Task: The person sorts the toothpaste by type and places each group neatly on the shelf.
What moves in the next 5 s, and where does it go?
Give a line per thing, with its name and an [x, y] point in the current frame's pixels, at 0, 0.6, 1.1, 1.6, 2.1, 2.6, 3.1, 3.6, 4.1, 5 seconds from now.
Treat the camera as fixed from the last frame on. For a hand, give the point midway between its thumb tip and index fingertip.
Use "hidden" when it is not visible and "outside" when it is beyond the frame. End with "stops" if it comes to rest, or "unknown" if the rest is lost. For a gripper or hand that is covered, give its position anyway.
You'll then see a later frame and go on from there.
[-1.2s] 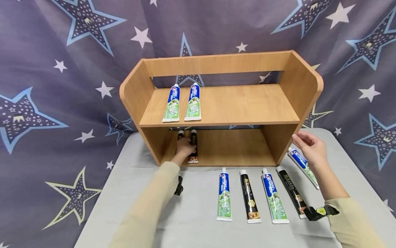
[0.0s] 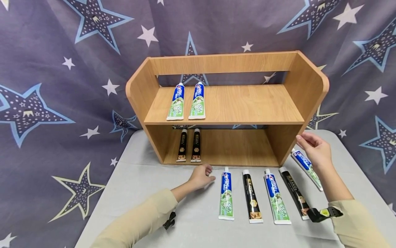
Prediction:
blue and green toothpaste tube: [226, 194] [227, 194] [229, 195] [229, 196] [227, 195] [226, 188] [225, 180] [227, 166] [233, 156] [227, 99]
left hand: [210, 174] [222, 185] [226, 186] [225, 186] [225, 184] [223, 176] [222, 169] [225, 155] [232, 143] [214, 88]

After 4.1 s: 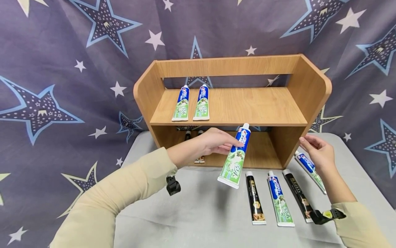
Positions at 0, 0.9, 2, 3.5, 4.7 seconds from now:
blue and green toothpaste tube: [236, 156] [231, 101] [226, 104] stops
left hand: [236, 143] [218, 90] [218, 93] [186, 127] [148, 135]
right hand: [296, 138] [296, 138] [296, 138] [297, 139] [300, 146]

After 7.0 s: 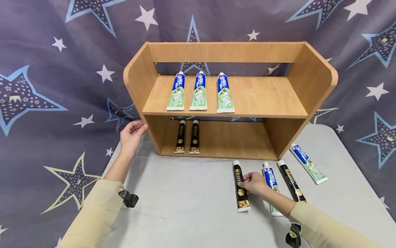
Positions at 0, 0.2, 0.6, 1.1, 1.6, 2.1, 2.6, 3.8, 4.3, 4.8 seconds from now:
black toothpaste tube: [240, 186] [232, 183] [224, 175] [215, 156] [212, 140] stops
right hand: [236, 182] [229, 179] [219, 171] [212, 152] [208, 139] [208, 136] [209, 139] [246, 161] [265, 170] [268, 179]

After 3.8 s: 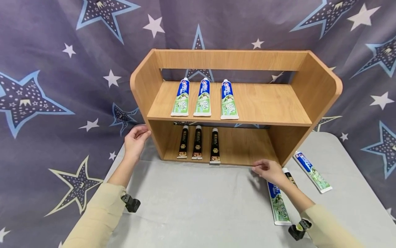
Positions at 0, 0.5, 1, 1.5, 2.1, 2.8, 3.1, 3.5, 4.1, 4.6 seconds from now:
blue and green toothpaste tube: [276, 198] [276, 198] [275, 197] [274, 197] [276, 187] [278, 165] [275, 149] [272, 122] [260, 102] [255, 99]
right hand: [249, 167] [269, 178] [271, 187] [269, 190] [271, 180] [271, 155] [268, 137] [265, 111] [259, 93] [257, 91]

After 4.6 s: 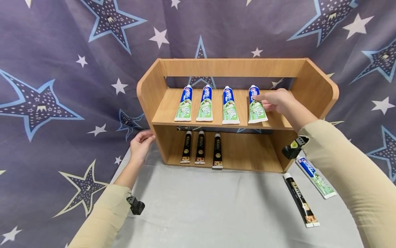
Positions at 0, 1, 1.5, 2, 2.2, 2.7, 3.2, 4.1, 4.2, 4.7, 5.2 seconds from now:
black toothpaste tube: [300, 200] [300, 200] [300, 200] [300, 200] [300, 200] [300, 200] [299, 198] [293, 199] [291, 198] [276, 190] [264, 180]
right hand: [258, 97] [255, 99] [263, 108] [278, 137] [280, 151] [285, 175] [293, 188] [285, 192] [283, 190] [269, 183] [257, 175]

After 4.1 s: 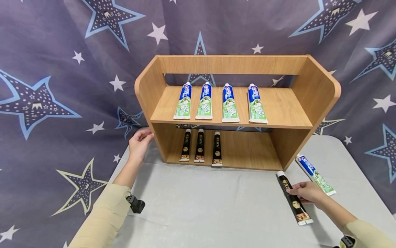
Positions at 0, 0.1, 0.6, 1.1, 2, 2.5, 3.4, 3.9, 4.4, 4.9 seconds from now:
black toothpaste tube: [293, 198] [291, 197] [276, 189] [264, 179] [243, 158] [236, 151] [236, 148] stops
right hand: [284, 190] [282, 189] [268, 181] [256, 173] [240, 153] [235, 146] [233, 143] [243, 157] [266, 171] [294, 169]

